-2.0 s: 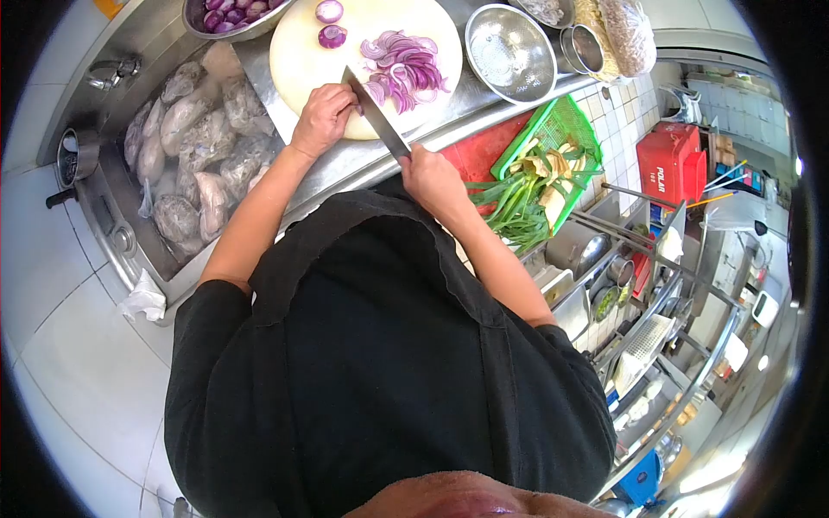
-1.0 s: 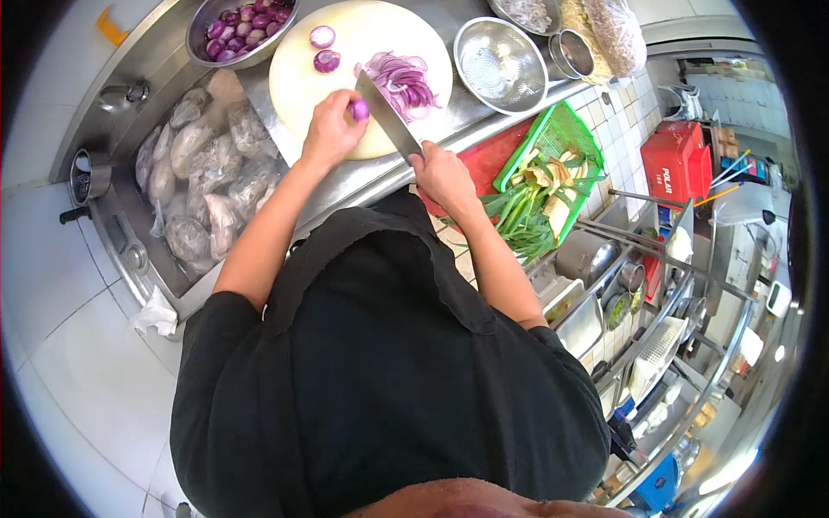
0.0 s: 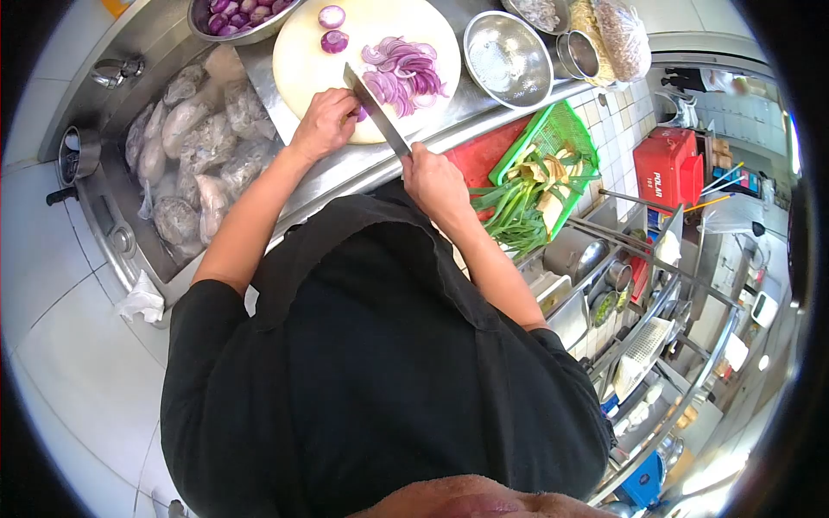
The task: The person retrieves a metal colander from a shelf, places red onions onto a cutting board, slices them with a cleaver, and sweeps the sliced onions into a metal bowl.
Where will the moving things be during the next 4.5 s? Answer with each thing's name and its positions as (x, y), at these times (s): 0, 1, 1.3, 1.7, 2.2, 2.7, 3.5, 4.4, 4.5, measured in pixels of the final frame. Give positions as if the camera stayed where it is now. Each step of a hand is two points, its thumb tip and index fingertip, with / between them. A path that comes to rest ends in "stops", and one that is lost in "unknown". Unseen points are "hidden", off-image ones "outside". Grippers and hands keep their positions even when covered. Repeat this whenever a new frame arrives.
steel cleaver: (380, 114) (373, 115) (390, 98) (388, 115) (383, 113) (379, 113) (398, 101) (373, 122) (365, 113)
dark purple peeled onion: (334, 41) (334, 41) (334, 41) (334, 41) (334, 41) (334, 41) (335, 52) (346, 110) (345, 109)
light purple peeled onion: (332, 17) (332, 17) (332, 17) (332, 17) (332, 17) (332, 17) (333, 25) (354, 44) (354, 44)
left hand: (351, 120)/(355, 109) (354, 119)/(353, 108) (362, 111)/(353, 95) (357, 112)/(361, 104) (361, 111)/(362, 105) (358, 113)/(359, 107) (341, 63)/(342, 45) (349, 119)/(343, 104) (347, 118)/(342, 104)
right hand: (405, 159)/(415, 161) (399, 156)/(410, 155) (414, 140)/(425, 141) (414, 159)/(426, 159) (411, 156)/(422, 156) (407, 156)/(419, 156) (423, 138)/(435, 140) (401, 166)/(413, 165) (393, 155)/(404, 153)

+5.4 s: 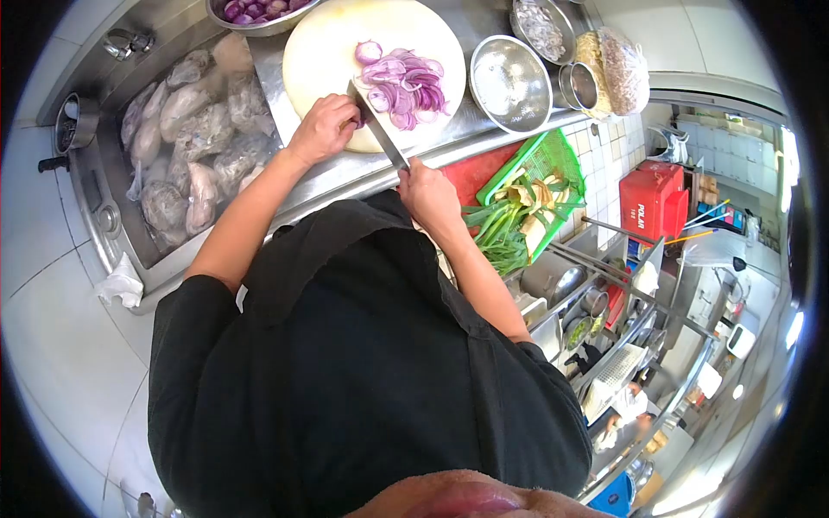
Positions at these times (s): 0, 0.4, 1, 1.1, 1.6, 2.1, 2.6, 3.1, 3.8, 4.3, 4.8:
steel cleaver: (380, 128) (379, 126) (386, 121) (386, 120) (383, 127) (381, 130) (383, 133) (372, 148) (387, 125) (377, 128) (375, 125)
left hand: (350, 127)/(354, 118) (350, 125)/(353, 117) (352, 121)/(354, 113) (356, 120)/(355, 110) (356, 121)/(360, 114) (357, 119)/(357, 115) (356, 120)/(357, 117) (388, 104)/(383, 93) (345, 121)/(349, 105) (346, 128)/(352, 125) (347, 130)/(351, 123)

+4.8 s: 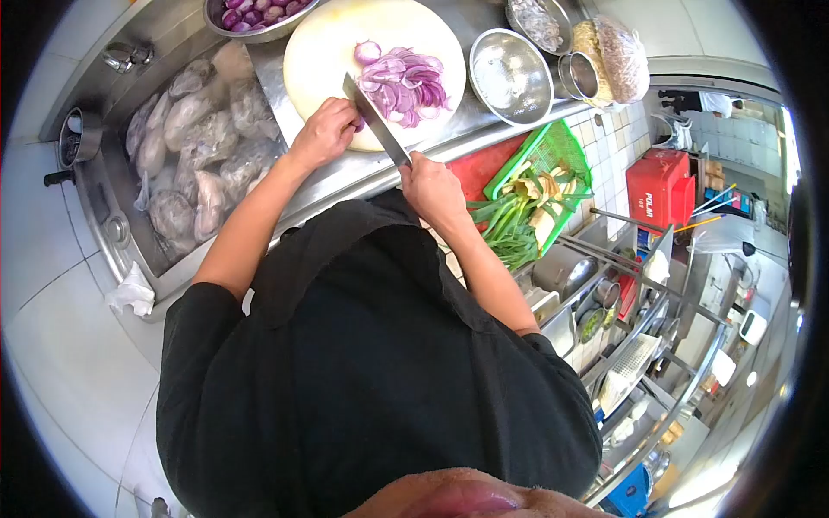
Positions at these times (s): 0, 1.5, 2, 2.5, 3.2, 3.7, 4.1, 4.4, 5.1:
steel cleaver: (378, 123) (388, 115) (382, 127) (381, 127) (382, 120) (383, 138) (382, 136) (378, 136) (400, 108)
light purple peeled onion: (367, 53) (367, 53) (367, 53) (367, 53) (367, 53) (370, 51) (289, 78) (219, 169) (315, 85)
left hand: (350, 129)/(354, 123) (357, 121)/(352, 112) (362, 123)/(360, 118) (359, 123)/(360, 115) (359, 120)/(360, 117) (367, 58)/(384, 40) (291, 71)/(298, 64) (217, 152)/(220, 144) (326, 88)/(322, 72)
right hand: (403, 169)/(413, 169) (411, 154)/(423, 156) (407, 170)/(417, 168) (405, 172)/(415, 170) (405, 160)/(417, 160) (410, 177)/(413, 170) (408, 177)/(415, 173) (405, 174)/(411, 170) (416, 157)/(423, 156)

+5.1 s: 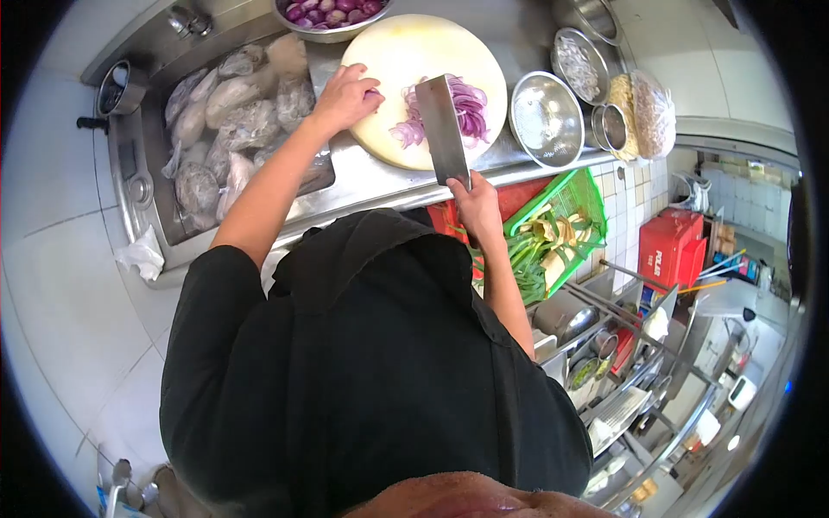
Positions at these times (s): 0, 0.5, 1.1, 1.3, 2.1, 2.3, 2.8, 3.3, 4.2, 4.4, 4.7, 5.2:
steel cleaver: (443, 132) (428, 154) (441, 110) (440, 108) (443, 137) (435, 146) (413, 142) (431, 137) (419, 145) (419, 146) (417, 143) (431, 139)
light purple peeled onion: (368, 95) (368, 96) (368, 98) (368, 98) (378, 104) (398, 126) (395, 130) (400, 134) (399, 135) (397, 136) (398, 137) (399, 126)
left hand: (377, 99)/(376, 83) (386, 93)/(383, 90) (210, 313)/(208, 308) (198, 333)/(190, 326) (376, 113)/(380, 97) (394, 135)/(398, 119) (394, 137)/(400, 121) (397, 142)/(401, 132) (394, 141)/(399, 134) (395, 143)/(401, 134) (397, 141)/(400, 133) (406, 135)/(402, 118)
right hand: (451, 181)/(456, 181) (446, 202)/(453, 200) (455, 147)/(461, 146) (453, 149)/(458, 148) (454, 178)/(460, 179) (446, 191)/(454, 198) (423, 184)/(432, 185) (446, 183)/(455, 184) (436, 190)/(445, 192) (436, 190)/(445, 193) (434, 186)/(444, 188) (443, 183)/(452, 185)

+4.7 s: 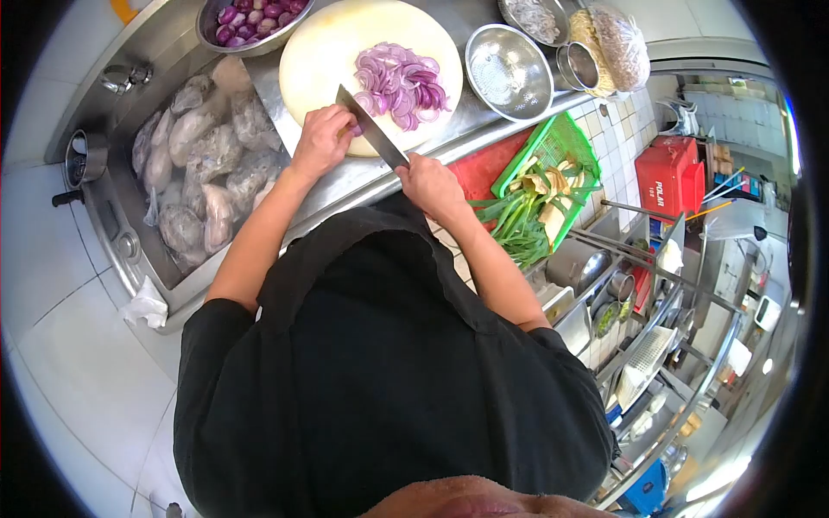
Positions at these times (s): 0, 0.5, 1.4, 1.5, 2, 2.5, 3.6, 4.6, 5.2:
steel cleaver: (373, 129) (385, 122) (380, 129) (378, 132) (369, 132) (368, 148) (385, 127) (382, 128) (388, 125)
left hand: (352, 133)/(352, 125) (360, 124)/(352, 108) (355, 129)/(357, 124) (356, 129)/(356, 124) (354, 132)/(354, 127) (391, 103)/(386, 95) (354, 134)/(356, 125) (360, 134)/(357, 121) (364, 131)/(368, 127)

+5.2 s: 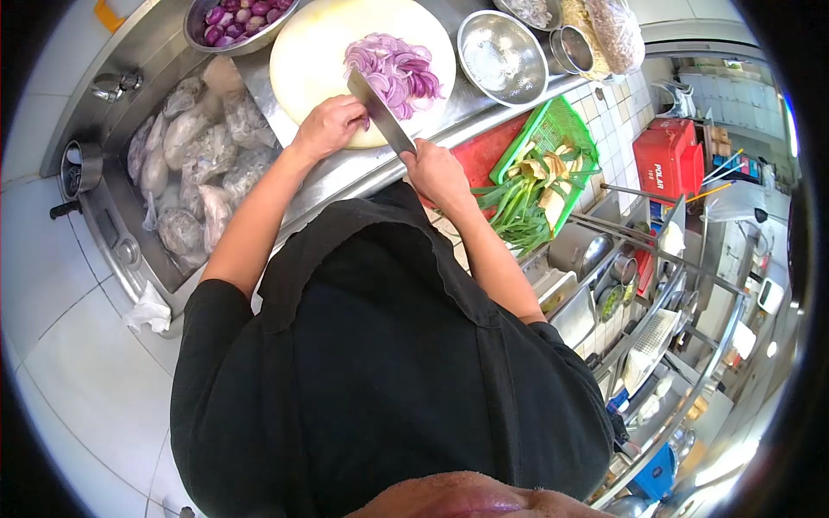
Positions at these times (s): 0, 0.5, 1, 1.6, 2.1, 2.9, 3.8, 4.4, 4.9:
steel cleaver: (382, 115) (382, 115) (380, 117) (381, 123) (398, 91) (481, 90) (465, 104) (526, 99) (432, 105)
pile of red onion slices: (394, 73) (394, 73) (394, 73) (394, 73) (394, 73) (393, 74) (404, 50) (386, 57) (393, 62)
left hand: (358, 123)/(362, 118) (363, 119)/(364, 115) (361, 121)/(362, 115) (361, 121)/(361, 117) (362, 109)/(360, 101) (411, 128)/(365, 70) (460, 55)/(452, 32) (480, 49)/(472, 34) (431, 69)/(419, 41)
right hand: (407, 155)/(416, 151) (410, 160)/(420, 160) (406, 161)/(418, 160) (409, 165)/(421, 166) (446, 131)/(457, 122) (496, 129)/(499, 138) (479, 125)/(476, 130) (532, 141)/(532, 146) (441, 128)/(441, 131)

